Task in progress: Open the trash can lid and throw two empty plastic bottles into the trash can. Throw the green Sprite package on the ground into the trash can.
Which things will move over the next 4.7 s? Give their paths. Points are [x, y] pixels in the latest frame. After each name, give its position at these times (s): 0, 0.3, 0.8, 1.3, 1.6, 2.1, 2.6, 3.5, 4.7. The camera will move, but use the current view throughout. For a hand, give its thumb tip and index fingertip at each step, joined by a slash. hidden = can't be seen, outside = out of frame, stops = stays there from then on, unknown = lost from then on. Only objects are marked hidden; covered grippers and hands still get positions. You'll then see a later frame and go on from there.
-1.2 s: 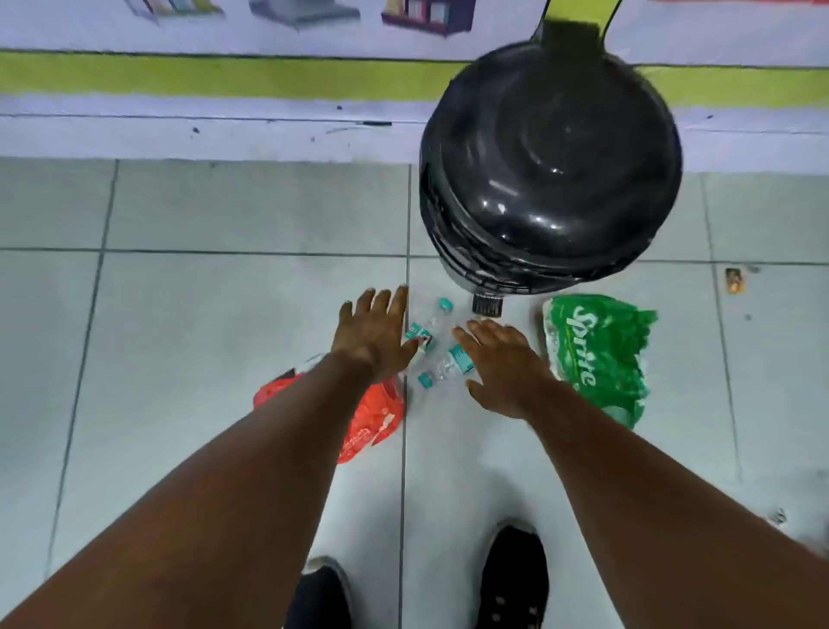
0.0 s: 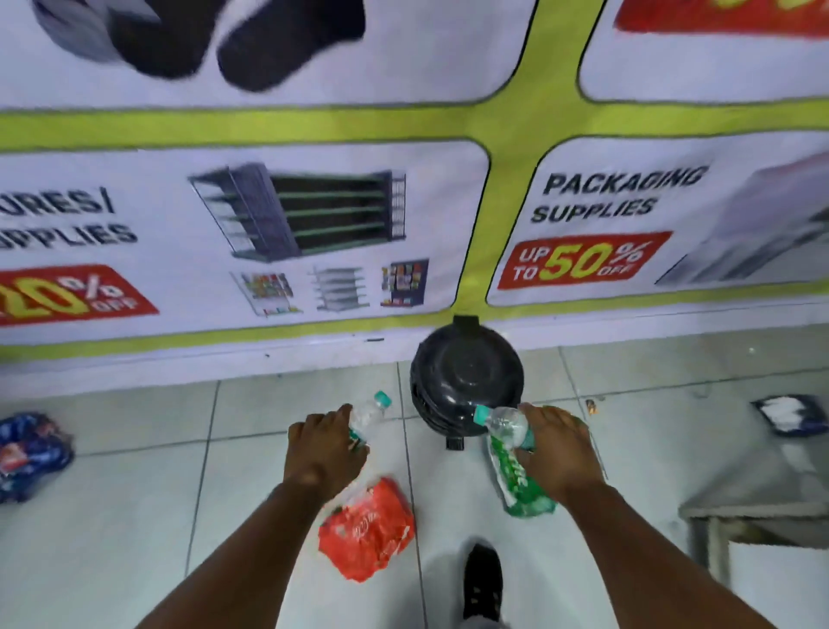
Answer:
clear plastic bottle with teal cap: [365, 419] [380, 327] [389, 224] [417, 264] [423, 250] [401, 357] [400, 359] [488, 359] [488, 359]
clear plastic bottle with teal cap: [509, 425] [528, 353] [512, 276] [502, 309] [515, 297] [479, 379] [464, 391] stops
left hand: [366, 447]/[348, 412] [384, 359]/[364, 310] [392, 254]/[366, 193] [423, 285]/[403, 240] [427, 267]/[407, 224] [403, 373]/[390, 339] [402, 375]/[389, 341] [485, 351]/[479, 299] [481, 412]/[478, 373]
right hand: [520, 459]/[524, 415] [533, 380]/[553, 320] [518, 298]/[541, 240] [505, 314]/[524, 275] [521, 297]/[540, 257] [482, 379]/[487, 344] [491, 359]/[501, 315] [583, 338]/[604, 298] [532, 447]/[546, 435]

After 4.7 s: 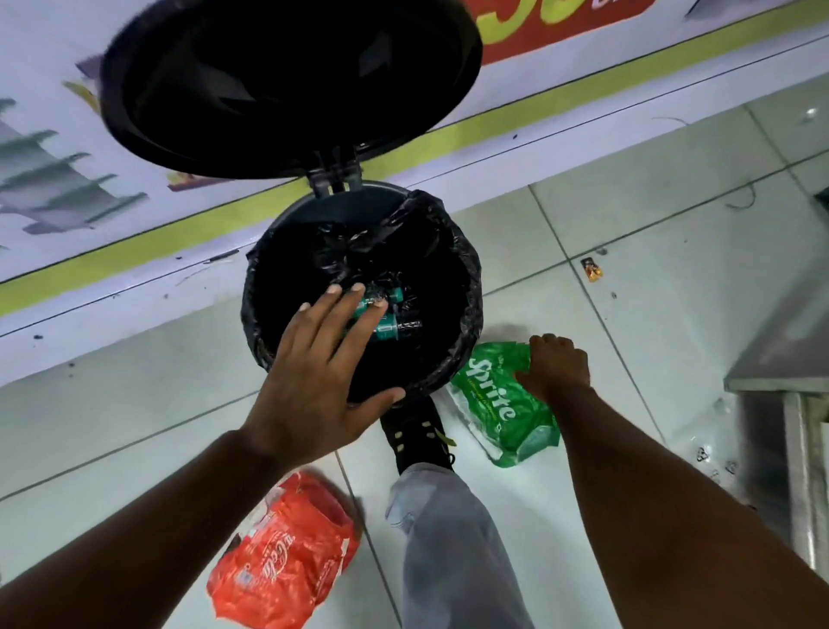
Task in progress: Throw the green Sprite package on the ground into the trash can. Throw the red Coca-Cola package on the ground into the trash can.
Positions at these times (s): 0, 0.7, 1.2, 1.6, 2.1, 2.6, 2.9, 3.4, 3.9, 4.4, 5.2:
green Sprite package: [505, 401] [597, 333] [455, 282] [343, 256] [343, 305] stops
red Coca-Cola package: [284, 554] [284, 554] [284, 554] [284, 554] [284, 554] [284, 554] [284, 554] [304, 573] [312, 581] [195, 596] [341, 221]
left hand: [400, 387]/[374, 302] [366, 391]/[305, 205] unknown
right hand: [514, 374]/[534, 346] [633, 375]/[631, 380] [671, 192]/[656, 132] [398, 218]/[387, 165] [394, 254]/[433, 96] [218, 482]/[185, 407] [235, 501]/[201, 453] [225, 508]/[188, 464] [229, 508]/[194, 463] [129, 511]/[89, 437] [618, 134]/outside

